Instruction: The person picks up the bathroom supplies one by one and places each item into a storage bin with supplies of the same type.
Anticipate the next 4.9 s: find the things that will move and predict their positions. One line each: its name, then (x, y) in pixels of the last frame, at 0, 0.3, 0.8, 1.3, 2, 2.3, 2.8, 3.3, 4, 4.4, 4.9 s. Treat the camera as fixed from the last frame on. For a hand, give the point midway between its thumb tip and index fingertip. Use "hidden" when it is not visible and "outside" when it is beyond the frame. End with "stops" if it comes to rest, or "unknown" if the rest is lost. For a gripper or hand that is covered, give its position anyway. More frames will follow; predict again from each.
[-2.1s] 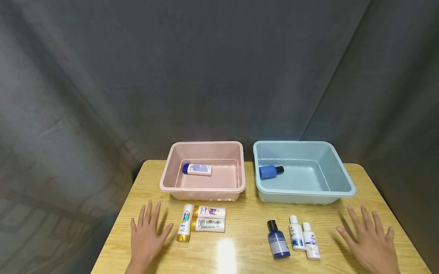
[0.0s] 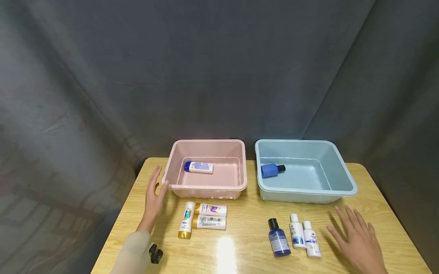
left hand: (164, 176) (167, 174) (173, 171) stops
right hand: (339, 218) (334, 216) (324, 216) (306, 215) (284, 215) (271, 215) (253, 218) (233, 220) (218, 225) (211, 227) (210, 225)

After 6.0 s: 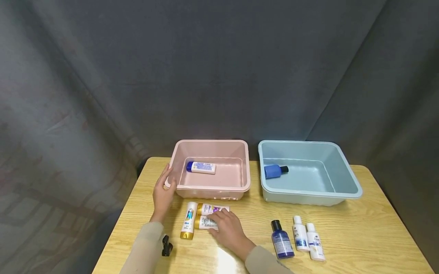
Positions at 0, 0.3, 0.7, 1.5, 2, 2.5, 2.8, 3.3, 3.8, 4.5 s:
white gold-capped bottle with gray text label: (211, 223) (210, 224) (210, 224) (210, 225) (210, 225) (210, 223) (209, 225) (209, 224) (213, 217) (216, 202)
right hand: (209, 226) (210, 227) (210, 228) (210, 230) (209, 230) (211, 227) (210, 229) (210, 229) (216, 222) (218, 207)

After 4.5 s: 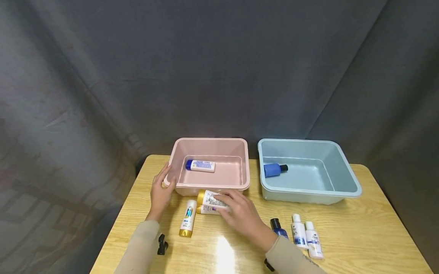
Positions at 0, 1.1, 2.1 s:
white gold-capped bottle with gray text label: (215, 200) (219, 175) (220, 165)
right hand: (217, 205) (222, 178) (221, 168)

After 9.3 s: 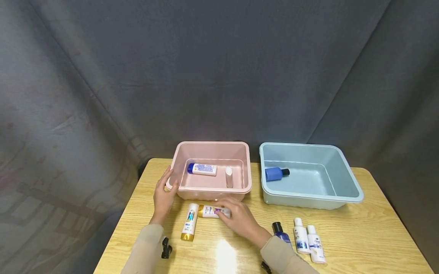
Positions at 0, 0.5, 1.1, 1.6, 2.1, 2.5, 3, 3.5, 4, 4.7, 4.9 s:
white gold-capped bottle with purple label: (214, 212) (214, 212) (214, 212) (214, 212) (214, 212) (214, 212) (214, 214) (214, 215) (217, 217) (224, 218) (226, 217)
right hand: (216, 211) (217, 213) (219, 214) (219, 215) (219, 215) (219, 214) (219, 217) (218, 218) (220, 221) (227, 223) (230, 222)

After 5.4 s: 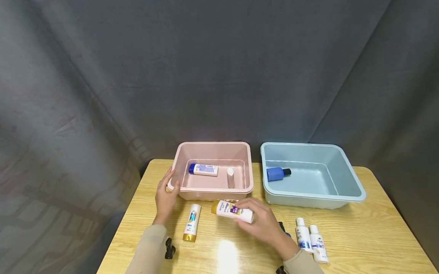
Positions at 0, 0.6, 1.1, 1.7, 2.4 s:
white gold-capped bottle with purple label: (233, 211) (235, 200) (236, 183) (234, 170) (231, 171)
right hand: (238, 217) (240, 205) (241, 188) (238, 173) (235, 173)

